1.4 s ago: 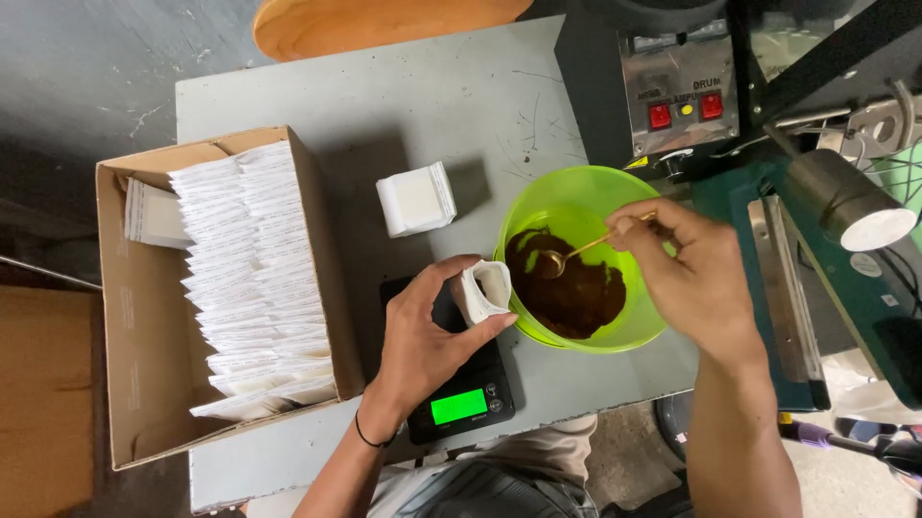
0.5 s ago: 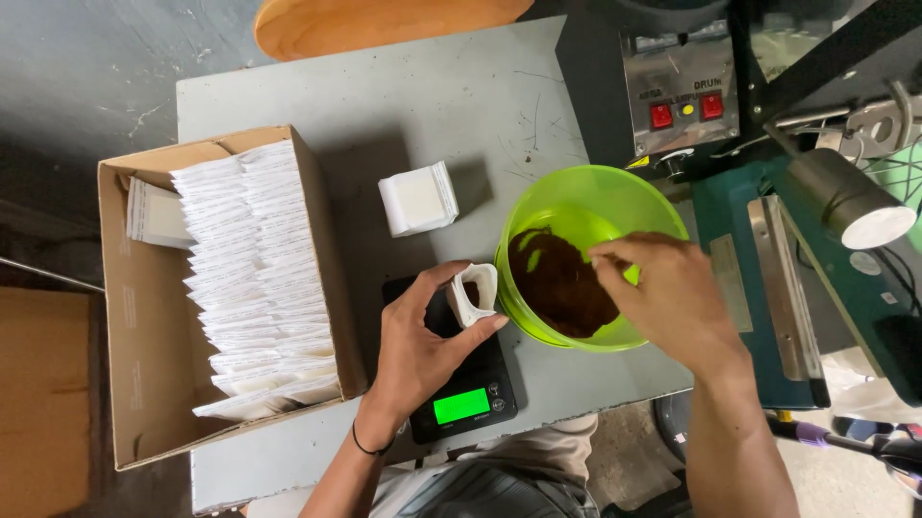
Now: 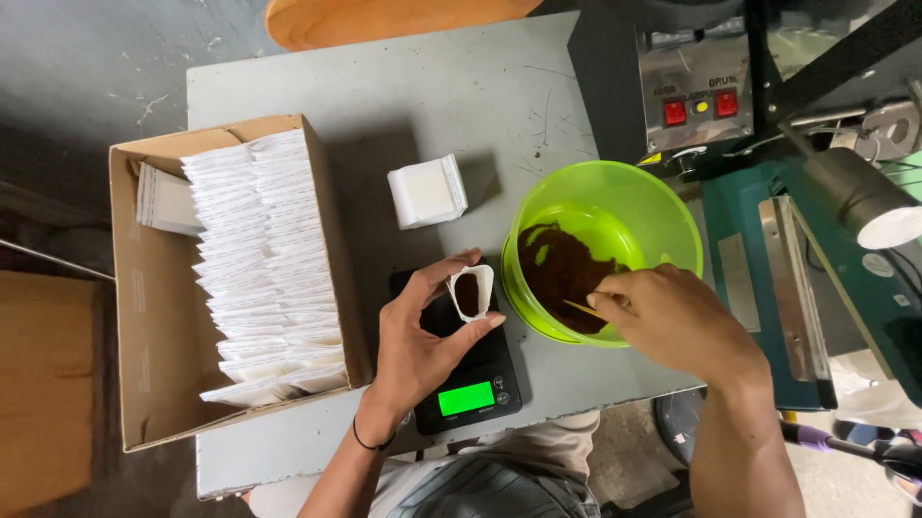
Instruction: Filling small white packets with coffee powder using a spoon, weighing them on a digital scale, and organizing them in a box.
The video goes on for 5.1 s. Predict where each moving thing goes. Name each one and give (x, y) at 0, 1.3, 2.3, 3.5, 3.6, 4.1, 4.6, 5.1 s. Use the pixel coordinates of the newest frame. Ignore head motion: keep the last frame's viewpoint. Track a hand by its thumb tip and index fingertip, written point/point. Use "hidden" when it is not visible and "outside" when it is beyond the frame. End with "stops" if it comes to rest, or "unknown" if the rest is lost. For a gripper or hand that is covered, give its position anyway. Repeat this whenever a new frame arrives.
small gold spoon: (582, 308) (585, 252) (583, 248) (592, 327) stops
white filter packet: (470, 292) (493, 289) (496, 282) (455, 315) (449, 315) stops
left hand: (501, 320)/(466, 265) (521, 316)/(488, 261) (524, 305)/(493, 260) (488, 335)/(447, 291) (486, 336)/(443, 294) (439, 316)/(435, 296) (412, 306)/(413, 303) (412, 315)/(421, 306)
right hand: (596, 301)/(597, 326) (593, 238)/(581, 251) (631, 266)/(618, 251) (554, 294)/(546, 298) (480, 352)/(494, 291) (458, 301)/(456, 289) (472, 301)/(473, 292) (470, 314)/(471, 305)

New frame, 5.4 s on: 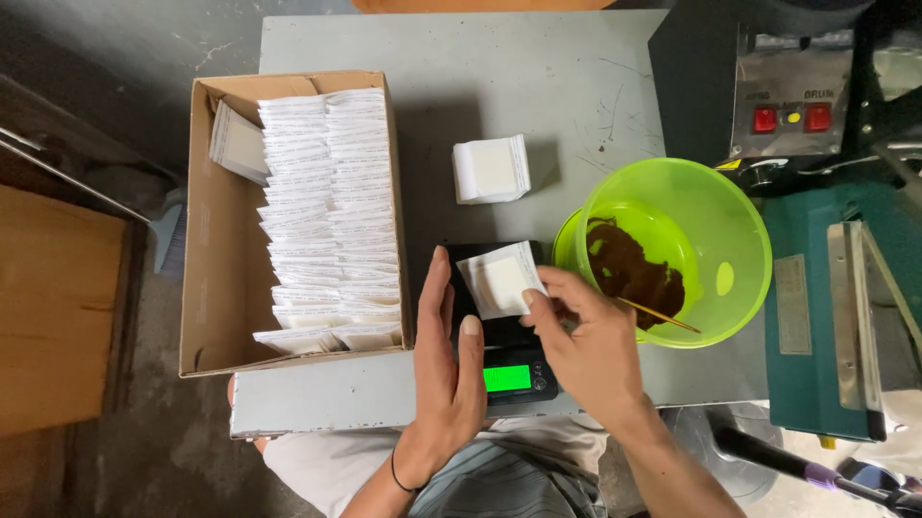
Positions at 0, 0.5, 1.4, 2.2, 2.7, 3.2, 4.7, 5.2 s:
small gold spoon: (648, 311) (648, 311) (648, 311) (648, 311) (648, 311) (648, 311) (648, 311) (667, 289)
white filter packet: (501, 281) (498, 290) (507, 291) (507, 291) (518, 291) (522, 301) (544, 280) (550, 278)
left hand: (467, 322)/(442, 260) (472, 357)/(461, 294) (467, 350)/(447, 278) (504, 333)/(483, 290) (516, 333)/(509, 291) (535, 337)/(503, 269) (571, 306)/(553, 250) (578, 305)/(562, 251)
right hand: (530, 294)/(527, 276) (528, 298)/(538, 273) (566, 317)/(554, 287) (550, 310)/(559, 283) (552, 309)/(562, 288) (549, 305)/(552, 297) (697, 244)/(688, 237) (682, 299)/(694, 325)

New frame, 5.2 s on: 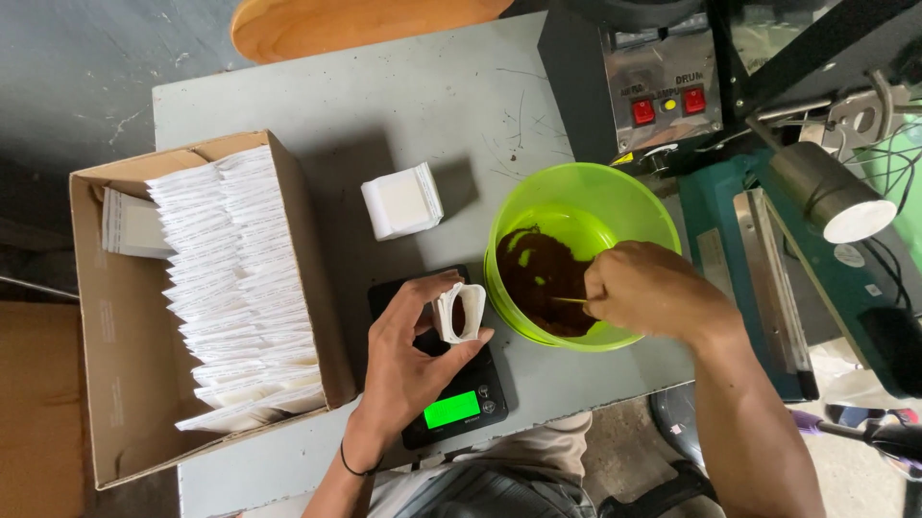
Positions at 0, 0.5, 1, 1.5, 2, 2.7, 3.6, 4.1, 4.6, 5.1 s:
small gold spoon: (573, 301) (551, 262) (561, 240) (581, 229) (579, 229) (560, 242) (568, 246) (581, 291) (558, 311) (566, 302)
white filter packet: (458, 312) (459, 295) (465, 292) (470, 289) (468, 292) (472, 297) (398, 290) (423, 304) (441, 315) (440, 317)
left hand: (485, 336)/(461, 285) (490, 318)/(451, 271) (498, 318)/(460, 267) (502, 311)/(462, 267) (499, 316)/(459, 272) (504, 322)/(463, 277) (447, 310)/(402, 276) (466, 325)/(408, 280) (454, 338)/(429, 285) (456, 337)/(421, 283)
right hand: (596, 304)/(610, 328) (561, 243)/(553, 242) (578, 229)/(564, 230) (609, 207)/(596, 209) (611, 205)/(600, 208) (602, 222)/(589, 220) (587, 239)/(583, 236) (563, 294)/(564, 294) (564, 304)/(572, 321) (568, 275)/(569, 267)

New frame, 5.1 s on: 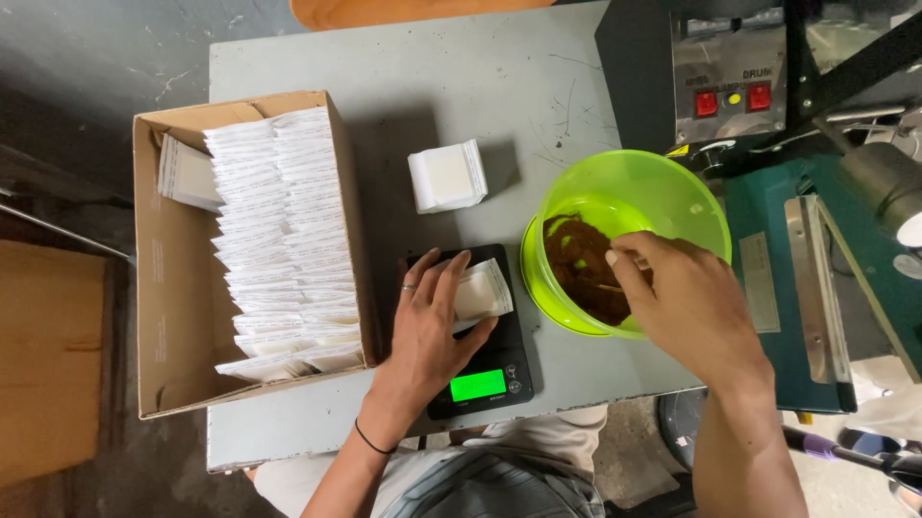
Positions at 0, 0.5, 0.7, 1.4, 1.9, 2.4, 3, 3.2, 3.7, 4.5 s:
white filter packet: (481, 292) (464, 298) (464, 298) (464, 298) (461, 308) (459, 279) (479, 279) (482, 277) (470, 279) (261, 348)
left hand: (493, 314)/(465, 256) (427, 329)/(404, 276) (418, 334)/(398, 268) (443, 334)/(421, 291) (454, 338)/(431, 295) (468, 305)/(436, 248) (482, 302)/(473, 283) (487, 311)/(478, 292) (493, 325)/(463, 332) (260, 345)/(264, 347)
right hand: (618, 260)/(616, 254) (515, 326)/(503, 306) (492, 314)/(489, 262) (498, 310)/(508, 280) (490, 310)/(501, 309) (486, 279)/(488, 277) (490, 249)/(491, 230) (494, 247)/(500, 226) (483, 243)/(485, 222) (290, 313)/(290, 318)

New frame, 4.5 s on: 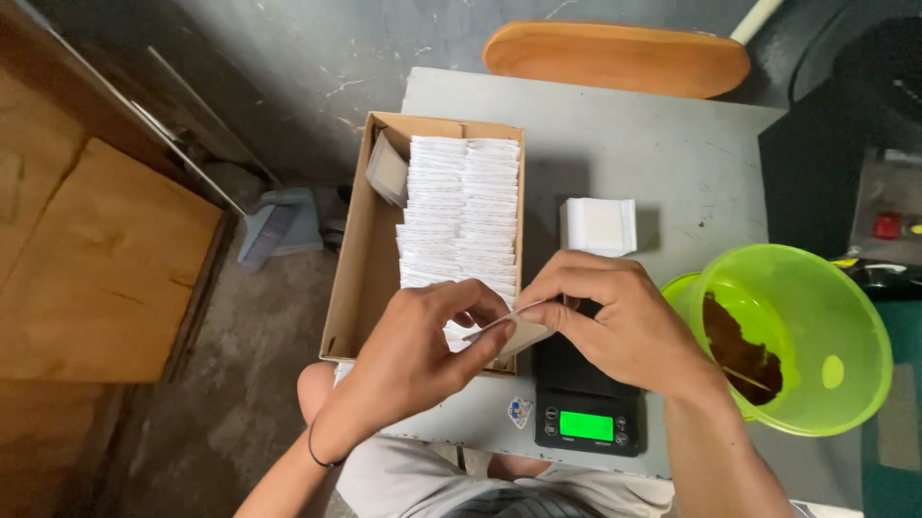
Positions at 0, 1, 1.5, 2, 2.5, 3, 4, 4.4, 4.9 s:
white filter packet: (510, 331) (390, 145) (391, 152) (393, 160) (395, 167) stops
white filter packet: (601, 226) (601, 226) (601, 226) (601, 226) (601, 226) (609, 227) (621, 223) (608, 241) (635, 291)
left hand: (508, 328)/(503, 331) (382, 161)/(383, 160) (389, 163)/(381, 148) (419, 126)/(403, 143) (568, 231)/(576, 208) (585, 256)/(590, 217) (591, 232)/(601, 227) (589, 222)/(602, 216) (623, 289)/(638, 271)
right hand: (523, 309)/(519, 313) (414, 148)/(407, 148) (418, 146)/(416, 151) (436, 167)/(451, 170) (620, 238)/(626, 222) (628, 261)/(626, 228) (617, 256)/(632, 221) (636, 250)/(635, 262) (657, 293)/(669, 311)

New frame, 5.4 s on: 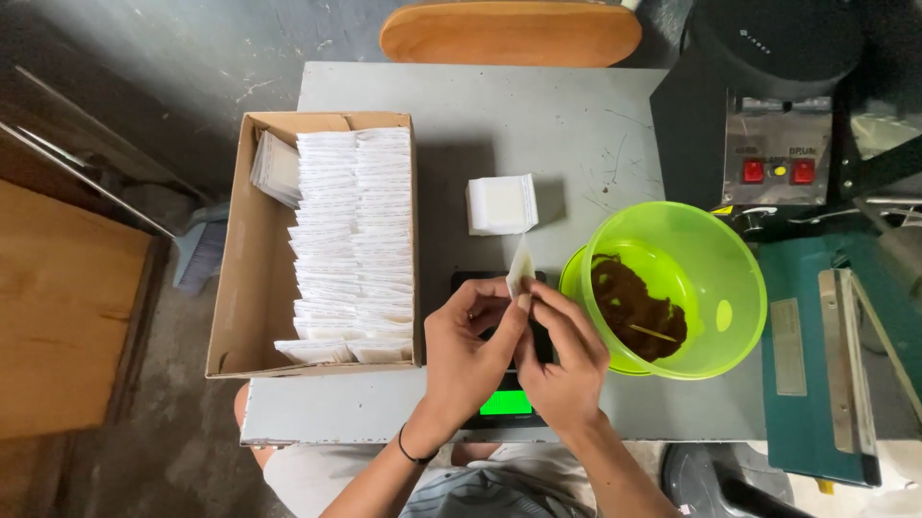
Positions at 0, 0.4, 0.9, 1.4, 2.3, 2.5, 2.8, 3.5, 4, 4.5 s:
white filter packet: (520, 270) (491, 290) (501, 299) (505, 291) (542, 294) (539, 314) (532, 321) (553, 323) (549, 318) (561, 314)
left hand: (524, 303)/(521, 295) (513, 312)/(519, 309) (521, 317)/(519, 317) (527, 315)/(519, 321) (543, 334)/(530, 328) (522, 346)/(539, 268) (537, 330)/(542, 287) (560, 332)/(556, 287) (547, 340)/(559, 281) (557, 341)/(567, 284)
right hand: (525, 312)/(524, 297) (527, 318)/(521, 299) (535, 326)/(529, 305) (540, 313)/(537, 300) (545, 333)/(534, 290) (547, 341)/(554, 347) (542, 335)/(542, 327) (545, 350)/(552, 339) (656, 286)/(656, 262) (664, 340)/(688, 354)

